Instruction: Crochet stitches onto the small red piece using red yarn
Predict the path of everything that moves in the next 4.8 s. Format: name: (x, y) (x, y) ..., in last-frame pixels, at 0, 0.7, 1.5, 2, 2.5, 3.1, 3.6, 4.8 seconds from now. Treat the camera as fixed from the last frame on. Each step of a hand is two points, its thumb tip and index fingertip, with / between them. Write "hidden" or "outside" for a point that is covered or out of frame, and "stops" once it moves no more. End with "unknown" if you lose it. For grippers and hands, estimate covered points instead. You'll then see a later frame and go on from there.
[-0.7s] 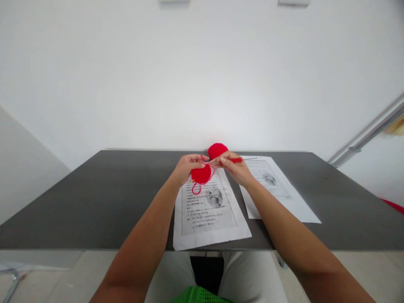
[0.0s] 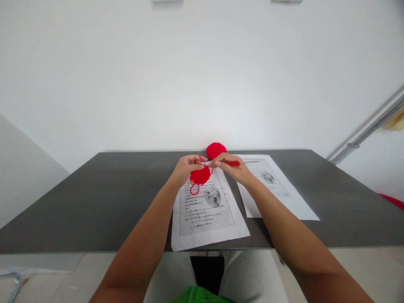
small red crochet piece: (200, 175) (201, 172) (202, 171) (204, 171) (199, 169) (199, 173) (199, 175) (207, 165)
red-handled crochet hook: (232, 163) (224, 171) (225, 175) (219, 177) (220, 172) (226, 163) (228, 159) (225, 169)
left hand: (205, 168)/(206, 161) (204, 165)/(205, 159) (208, 164)/(207, 154) (208, 162)/(206, 153) (200, 164)/(201, 155) (202, 168)/(203, 162) (202, 168)/(203, 164) (206, 159)/(208, 156)
right hand: (215, 163)/(212, 167) (211, 167)/(205, 169) (210, 170)/(207, 168) (208, 169)/(205, 168) (207, 168)/(204, 168) (210, 164)/(211, 167) stops

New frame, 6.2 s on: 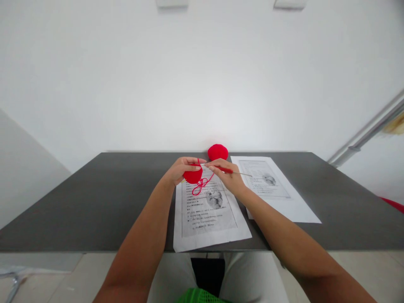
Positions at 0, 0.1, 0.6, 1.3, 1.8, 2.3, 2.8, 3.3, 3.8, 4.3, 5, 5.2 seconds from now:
small red crochet piece: (193, 175) (192, 175) (189, 178) (189, 178) (195, 179) (198, 179) (201, 177) stops
red-handled crochet hook: (226, 170) (226, 167) (226, 167) (228, 168) (228, 165) (223, 178) (225, 175) (228, 167) (230, 165) (233, 163) (232, 167) (231, 168)
left hand: (201, 169)/(204, 163) (201, 171)/(204, 165) (198, 176)/(203, 170) (197, 177)/(202, 174) (202, 174)/(201, 172) (206, 175)/(205, 172) (209, 173)/(209, 169) (207, 172)/(207, 169) (205, 169)/(207, 163) stops
right hand: (210, 167)/(207, 167) (210, 163)/(208, 167) (211, 169)/(209, 171) (212, 172)/(209, 173) (213, 165)/(209, 167) (209, 175)/(204, 174) (211, 171)/(206, 170) (211, 166)/(209, 167) (214, 164)/(212, 164) (219, 162)/(217, 165) (216, 167)/(214, 170) (215, 166)/(213, 170)

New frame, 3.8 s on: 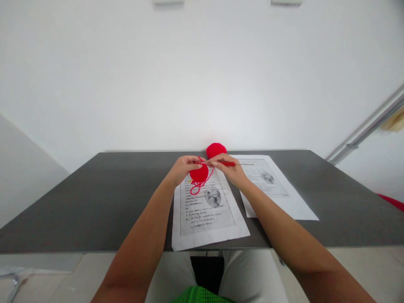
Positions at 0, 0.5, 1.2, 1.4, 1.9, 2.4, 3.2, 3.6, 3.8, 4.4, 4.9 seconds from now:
small red crochet piece: (199, 173) (198, 176) (200, 177) (199, 176) (199, 175) (199, 176) (203, 171) (204, 172) (207, 171) (202, 172) (200, 171)
red-handled crochet hook: (228, 163) (231, 162) (229, 166) (228, 167) (223, 170) (219, 176) (224, 176) (224, 178) (222, 178) (219, 173) (225, 163)
left hand: (203, 168)/(205, 162) (203, 169)/(205, 163) (204, 171)/(206, 165) (204, 170)/(205, 164) (203, 168)/(204, 165) (202, 167)/(204, 165) (207, 164)/(206, 155) (208, 165)/(207, 154) (209, 163)/(208, 155) (202, 164)/(204, 157) (200, 165)/(202, 159)
right hand: (212, 163)/(210, 163) (216, 161)/(215, 164) (213, 165)/(212, 169) (213, 165)/(211, 169) (210, 167)/(207, 171) (207, 171)/(203, 172) (209, 170)/(207, 168) (210, 173)/(206, 170) (209, 171)/(205, 169) (207, 169)/(205, 169) (210, 160)/(210, 164)

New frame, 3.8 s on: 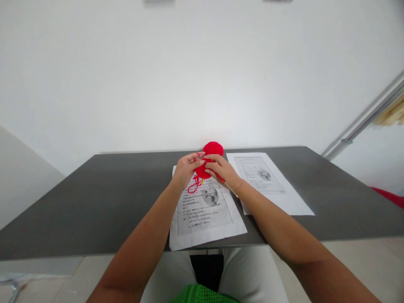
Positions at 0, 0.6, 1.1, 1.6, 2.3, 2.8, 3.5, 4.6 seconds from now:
small red crochet piece: (203, 170) (199, 171) (197, 170) (197, 172) (196, 173) (195, 178) (197, 173) (196, 176)
red-handled crochet hook: (219, 177) (215, 172) (221, 161) (219, 165) (223, 159) (219, 174) (222, 168) (217, 171)
left hand: (205, 162)/(204, 154) (199, 164)/(201, 156) (197, 164)/(199, 159) (198, 166)/(199, 163) (199, 167)/(197, 165) (198, 171)/(197, 169) (203, 165)/(205, 157) (201, 170)/(207, 162)
right hand: (206, 170)/(202, 168) (203, 168)/(202, 168) (206, 159)/(206, 163) (206, 166)/(205, 169) (208, 158)/(207, 161) (204, 173)/(198, 173) (205, 164)/(202, 165) (203, 167)/(202, 168)

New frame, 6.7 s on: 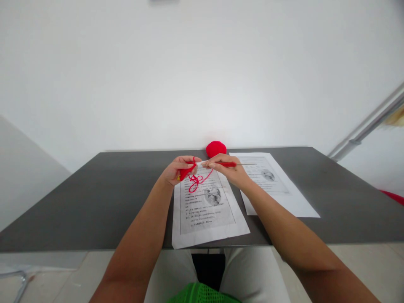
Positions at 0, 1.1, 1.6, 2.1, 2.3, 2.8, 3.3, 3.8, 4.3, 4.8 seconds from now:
small red crochet piece: (186, 173) (197, 175) (200, 171) (197, 171) (197, 172) (198, 171) (200, 174) (201, 171) (205, 170) (202, 171)
red-handled crochet hook: (228, 164) (224, 171) (227, 163) (228, 161) (228, 160) (229, 161) (223, 167) (221, 172) (223, 172) (219, 171)
left hand: (193, 166)/(199, 162) (205, 169)/(205, 166) (203, 164)/(204, 157) (202, 163)/(203, 158) (201, 164)/(202, 158) (202, 164)/(203, 157) (204, 164)/(203, 163) (204, 163)/(203, 154) (207, 161)/(205, 156) (203, 164)/(203, 153)

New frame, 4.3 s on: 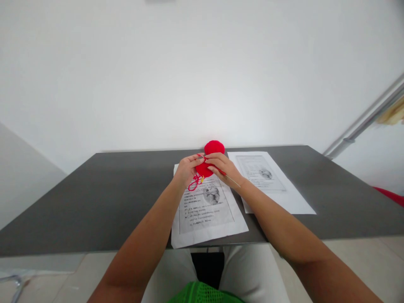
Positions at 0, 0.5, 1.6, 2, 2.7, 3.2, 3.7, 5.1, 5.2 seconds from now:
small red crochet piece: (204, 169) (200, 170) (199, 171) (197, 171) (198, 176) (202, 175) (201, 173) stops
red-handled crochet hook: (222, 172) (217, 170) (221, 163) (221, 162) (221, 168) stops
left hand: (205, 160)/(204, 155) (201, 163)/(202, 153) (199, 166)/(201, 160) (199, 166)/(200, 161) (202, 171)/(204, 163) (203, 171)/(206, 157) (205, 166)/(206, 155) stops

